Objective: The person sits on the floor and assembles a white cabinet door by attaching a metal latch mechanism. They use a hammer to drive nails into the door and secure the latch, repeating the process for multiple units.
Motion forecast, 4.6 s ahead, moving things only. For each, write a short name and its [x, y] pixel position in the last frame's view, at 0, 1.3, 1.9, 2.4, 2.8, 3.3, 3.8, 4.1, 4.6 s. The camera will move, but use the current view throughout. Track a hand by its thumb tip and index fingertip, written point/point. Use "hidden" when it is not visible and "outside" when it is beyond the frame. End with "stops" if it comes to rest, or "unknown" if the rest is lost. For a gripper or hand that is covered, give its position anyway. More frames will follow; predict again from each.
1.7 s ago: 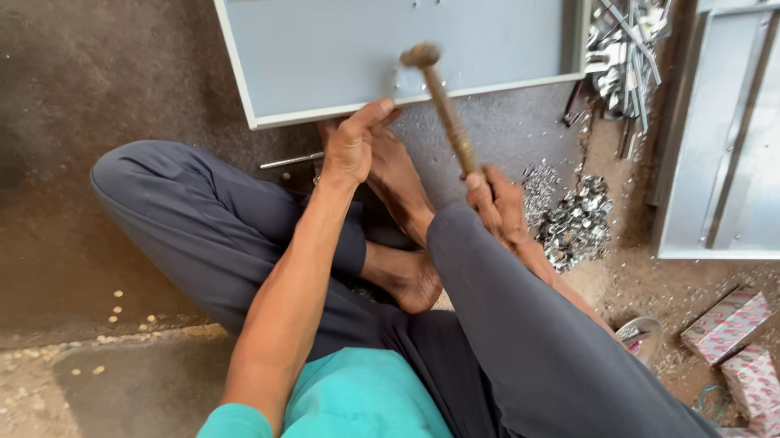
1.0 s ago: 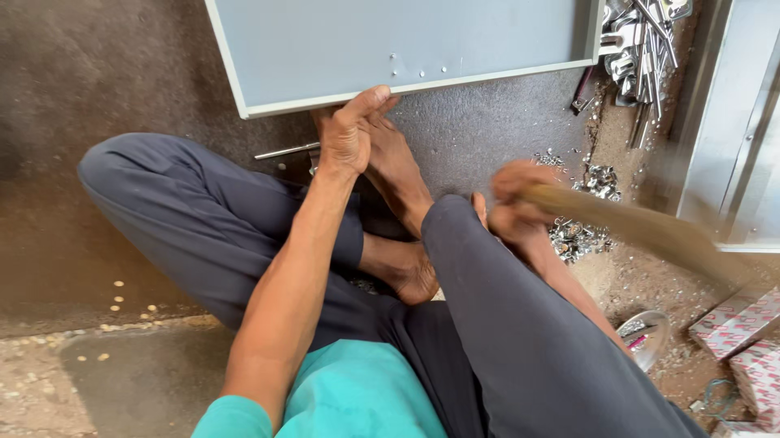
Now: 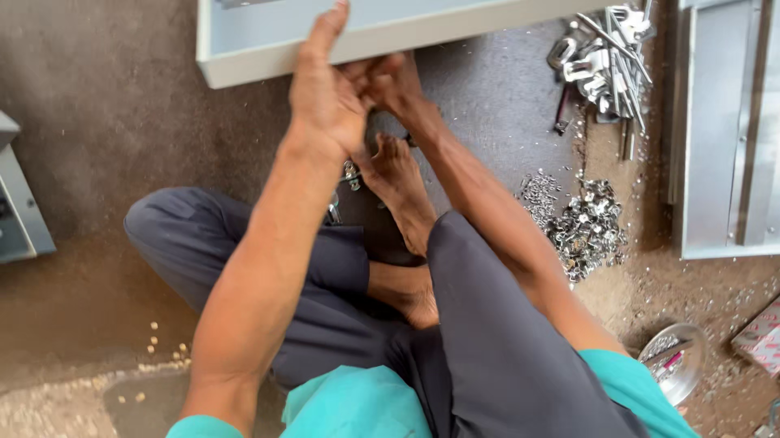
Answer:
wooden-handled hammer: hidden [489, 170] [529, 175] [433, 136] [465, 145] [487, 168] [510, 193] stops
white cabinet door with grey inside: [390, 22] [389, 61] [394, 67] [388, 64] [385, 33] [369, 72] [391, 86] stops
metal latch rod with hasp: [334, 201] [334, 201] [334, 201] [334, 201] [334, 201] [334, 201] [312, 181] [276, 163] [310, 173]
left hand: [343, 27]/[361, 35] [294, 93]/[270, 82] [297, 87]/[273, 73] [296, 87]/[272, 73] [351, 104]/[328, 68] [263, 17]/[289, 41] [317, 186]/[324, 170] [299, 159]/[299, 147] [329, 156]/[327, 145]
right hand: [351, 85]/[353, 49] [495, 218]/[493, 209] [443, 173]/[443, 172] [364, 155]/[365, 144] [489, 191]/[501, 186] [444, 203]/[440, 165] [485, 212]/[478, 185] [559, 192]/[566, 179] [543, 184]/[544, 173]

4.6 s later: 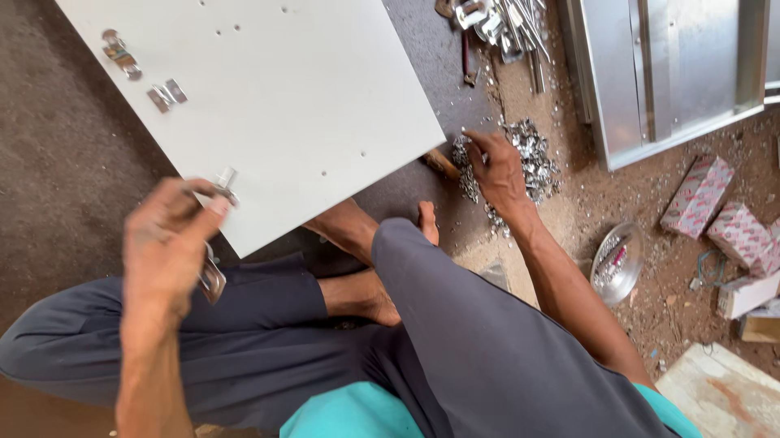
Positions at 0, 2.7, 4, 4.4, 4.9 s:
metal latch rod with hasp: [205, 225] [127, 68] [137, 76] [122, 84] [118, 96]
left hand: [221, 198]/[214, 184] [192, 62]/[174, 46] [194, 66]/[175, 49] [193, 68]/[177, 52] [188, 72]/[171, 61]

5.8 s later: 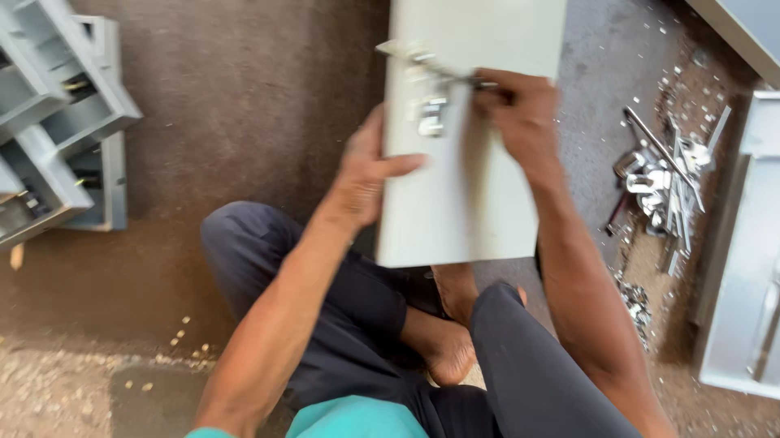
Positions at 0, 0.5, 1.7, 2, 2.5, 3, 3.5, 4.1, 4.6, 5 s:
wooden-handled hammer: [549, 276] [549, 276] [549, 276] [549, 276] [562, 235] [561, 246] [551, 153] [708, 254] [530, 169] [633, 144]
white cabinet door with grey inside: [469, 109] [604, 117] [471, 72] [464, 55] [436, 109] [435, 121] [438, 127] [445, 131] [436, 116] [479, 113]
metal latch rod with hasp: [436, 71] hidden hidden [480, 108] [452, 208] [454, 206] [461, 196] [465, 198] [457, 206] [497, 203]
rectangular steel block: hidden hidden [482, 168] [503, 113] hidden hidden hidden hidden hidden hidden
left hand: [427, 163]/[415, 103] [553, 234]/[657, 180] [439, 70]/[469, 65] [436, 40]/[456, 40] [433, 146]/[445, 146] [431, 142]/[443, 142] [434, 134]/[445, 134] [441, 131]/[451, 132] [439, 134]/[449, 135] [457, 149]/[468, 152]
right hand: [486, 96]/[480, 72] [494, 138]/[477, 122] [455, 189]/[504, 130] [471, 116]/[502, 104] [555, 244]/[581, 239] [566, 311]/[568, 303] [544, 212]/[530, 227] [445, 211]/[446, 215] [552, 217]/[542, 238] [568, 201]/[602, 200]

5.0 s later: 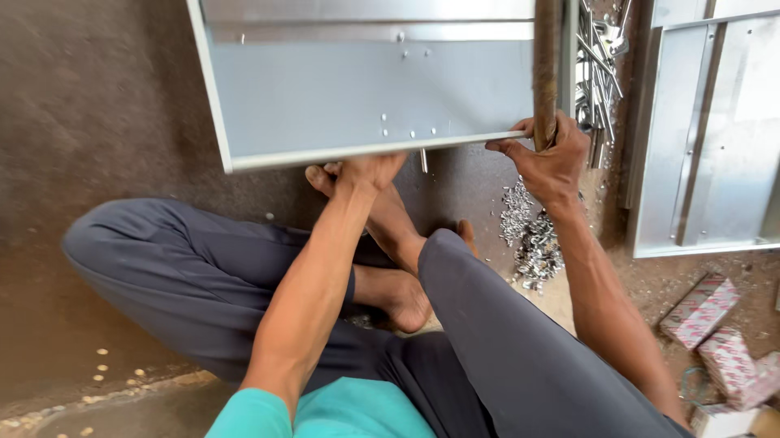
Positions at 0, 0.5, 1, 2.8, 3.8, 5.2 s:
wooden-handled hammer: [546, 67] [533, 77] [474, 99] [456, 105] [464, 205] [464, 205]
shiny bare metal door panel: [713, 140] [713, 140] [713, 140] [713, 140] [713, 140] [619, 15]
left hand: [367, 107]/[380, 108] [396, 164]/[392, 132] [369, 126]/[415, 77] unknown
right hand: [493, 142]/[526, 134] [493, 138]/[518, 131] [471, 158]/[464, 170] [482, 140]/[488, 124] [540, 120]/[547, 113] [708, 89]/[742, 43]

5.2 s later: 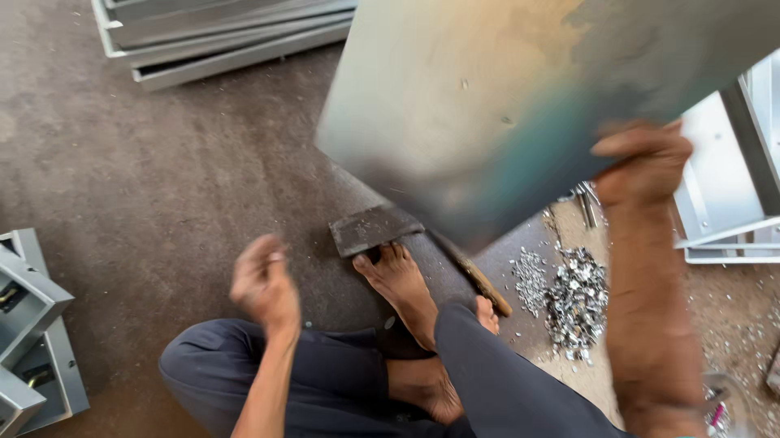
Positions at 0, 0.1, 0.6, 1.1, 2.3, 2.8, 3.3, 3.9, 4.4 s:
wooden-handled hammer: [469, 270] [469, 270] [469, 270] [469, 270] [469, 270] [536, 260] [548, 252] [528, 250] [532, 295]
shiny bare metal door panel: [536, 91] [499, 82] [321, 169] [340, 160] [365, 158] stops
handful of small metal latch brackets: hidden hidden hidden hidden [556, 234] [491, 222] [497, 216] [504, 209] [529, 230]
left hand: [296, 240]/[275, 217] [283, 242]/[236, 210] [275, 238]/[277, 225] [287, 229]/[292, 217] [536, 237]/[541, 223] [469, 219]/[481, 212] [486, 208]/[492, 203] [471, 226]/[489, 209] [520, 209]/[526, 220]
right hand: [612, 121]/[621, 84] [603, 81]/[610, 41] [363, 313]/[365, 309] [471, 210]/[471, 208] [536, 238]/[532, 230] [531, 289]/[525, 287] [543, 288]/[532, 289] [529, 286]/[525, 286] [579, 242]/[596, 229]

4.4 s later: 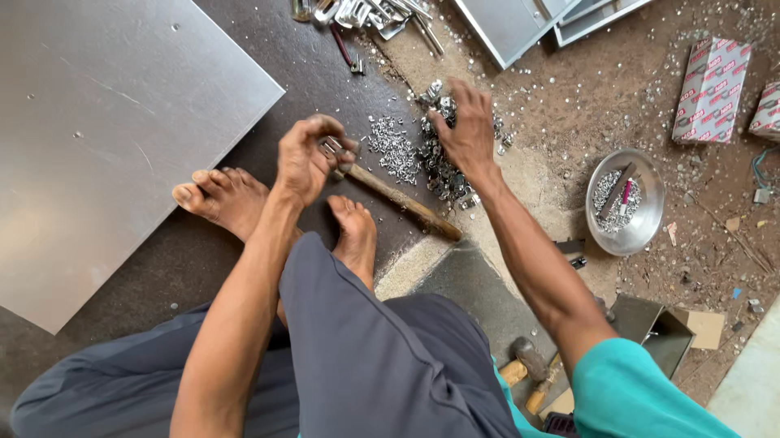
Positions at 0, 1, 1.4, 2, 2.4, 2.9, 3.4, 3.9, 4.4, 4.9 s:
metal latch rod with hasp: hidden hidden hidden [174, 150] [203, 110] [195, 118] [209, 206] [207, 178] [129, 167] [162, 187]
handful of small metal latch brackets: [330, 147] [366, 148] [250, 145] [101, 212] [102, 186] [105, 171] [130, 157] [141, 213] [128, 172] [158, 190]
left hand: [327, 123]/[338, 131] [363, 118]/[376, 127] [268, 142]/[267, 131] [184, 167]/[168, 139] [156, 183]/[136, 176] [164, 168]/[142, 161] [131, 177]/[128, 170] [149, 201]/[127, 188] [163, 207]/[146, 189] [177, 219]/[158, 208]
right hand: [432, 119]/[446, 95] [394, 106]/[391, 101] outside [178, 134]/[177, 91] [222, 141]/[233, 148] [222, 133]/[221, 143] [233, 188]/[234, 198] [231, 162]/[232, 179] [173, 174]/[158, 168] [187, 169]/[173, 159]

